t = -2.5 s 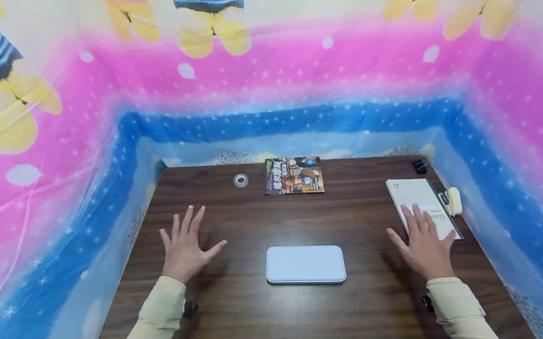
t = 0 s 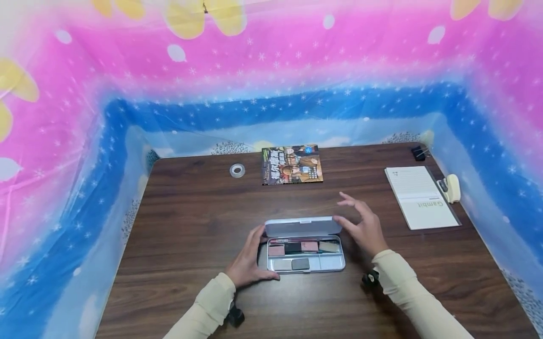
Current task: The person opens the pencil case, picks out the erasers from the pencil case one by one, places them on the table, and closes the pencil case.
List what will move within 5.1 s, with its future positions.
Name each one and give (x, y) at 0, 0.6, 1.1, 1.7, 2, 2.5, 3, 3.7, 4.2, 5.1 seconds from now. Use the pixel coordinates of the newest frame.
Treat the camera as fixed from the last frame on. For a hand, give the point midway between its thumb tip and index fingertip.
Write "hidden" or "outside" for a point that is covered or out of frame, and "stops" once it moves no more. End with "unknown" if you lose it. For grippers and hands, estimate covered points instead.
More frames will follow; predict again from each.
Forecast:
beige eraser: (329, 247) (329, 247) (329, 247) (329, 247) (328, 245) (328, 244) (331, 239) (347, 188) stops
right hand: (328, 209) (327, 201) (327, 205) (327, 237) (323, 244) (322, 242) (327, 234) (341, 186) (339, 187) (308, 240)

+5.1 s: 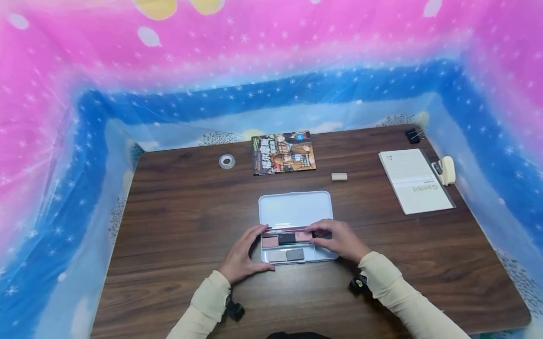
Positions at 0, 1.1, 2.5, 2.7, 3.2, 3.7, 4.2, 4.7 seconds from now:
pink eraser: (303, 236) (359, 177) stops
black eraser: (287, 238) (287, 238) (287, 238) (287, 238) (287, 239) (335, 191) (341, 186) (340, 185)
right hand: (301, 232) (352, 175) (291, 231) (284, 235) (284, 235) (331, 191) (336, 186) (336, 185)

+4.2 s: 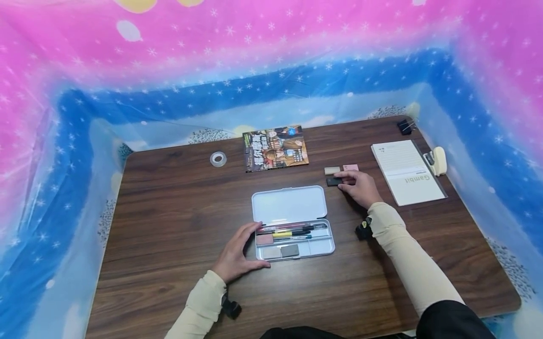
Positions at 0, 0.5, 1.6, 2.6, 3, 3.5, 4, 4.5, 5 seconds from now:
pink eraser: (265, 239) (265, 239) (264, 238) (354, 178) stops
right hand: (329, 181) (330, 180) (259, 236) (347, 179) (349, 176) (349, 174) (294, 231) (286, 245) (287, 245)

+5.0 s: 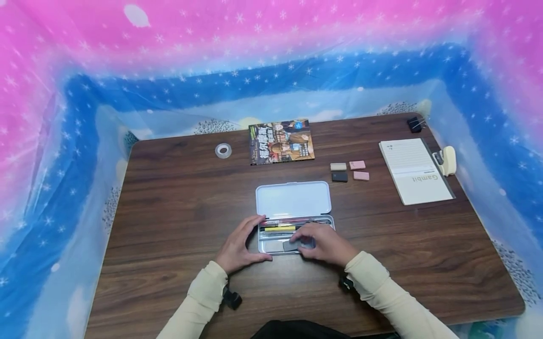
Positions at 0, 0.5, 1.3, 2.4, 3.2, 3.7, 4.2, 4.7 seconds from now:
dark gray eraser: (291, 245) (338, 194) (341, 190) stops
light gray eraser: (274, 246) (274, 246) (274, 246) (275, 245) (277, 246) (282, 235) (361, 189) (362, 190)
right hand: (289, 240) (334, 195) (337, 188) (271, 245) (271, 243) (281, 232) (356, 189) (356, 188)

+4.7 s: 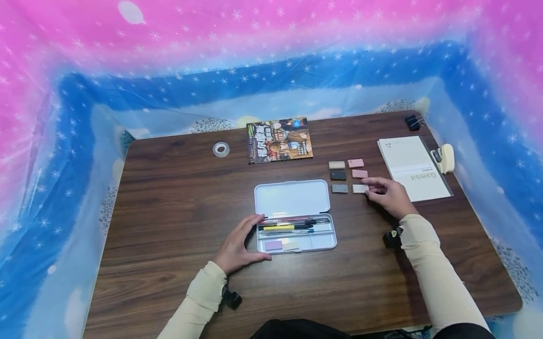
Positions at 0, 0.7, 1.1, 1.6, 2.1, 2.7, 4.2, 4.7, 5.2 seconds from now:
white eraser: (290, 245) (290, 245) (289, 245) (290, 242) (316, 215) (341, 202) stops
purple eraser: (273, 245) (273, 245) (273, 245) (273, 245) (273, 245) (273, 245) (274, 244) (276, 241) (358, 200)
right hand: (355, 186) (299, 228) (287, 243) (286, 240) (313, 214) (336, 200) (269, 242) (276, 236) (352, 200)

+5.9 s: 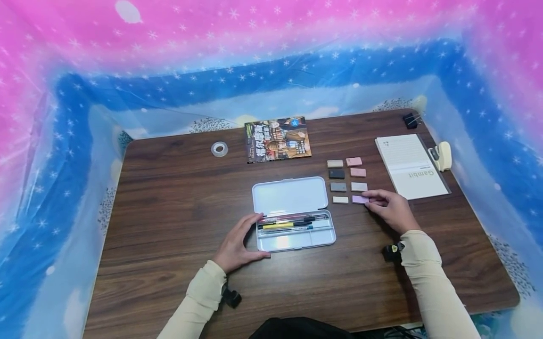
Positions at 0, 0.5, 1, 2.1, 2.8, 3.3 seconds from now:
white pencil case: (294, 216) (294, 216) (294, 216) (293, 216) (295, 229) (295, 231)
left hand: (262, 231) (262, 232) (260, 233) (255, 229) (255, 228) (254, 221)
right hand: (355, 198) (329, 180) (316, 175) (318, 177) (326, 211) (322, 229)

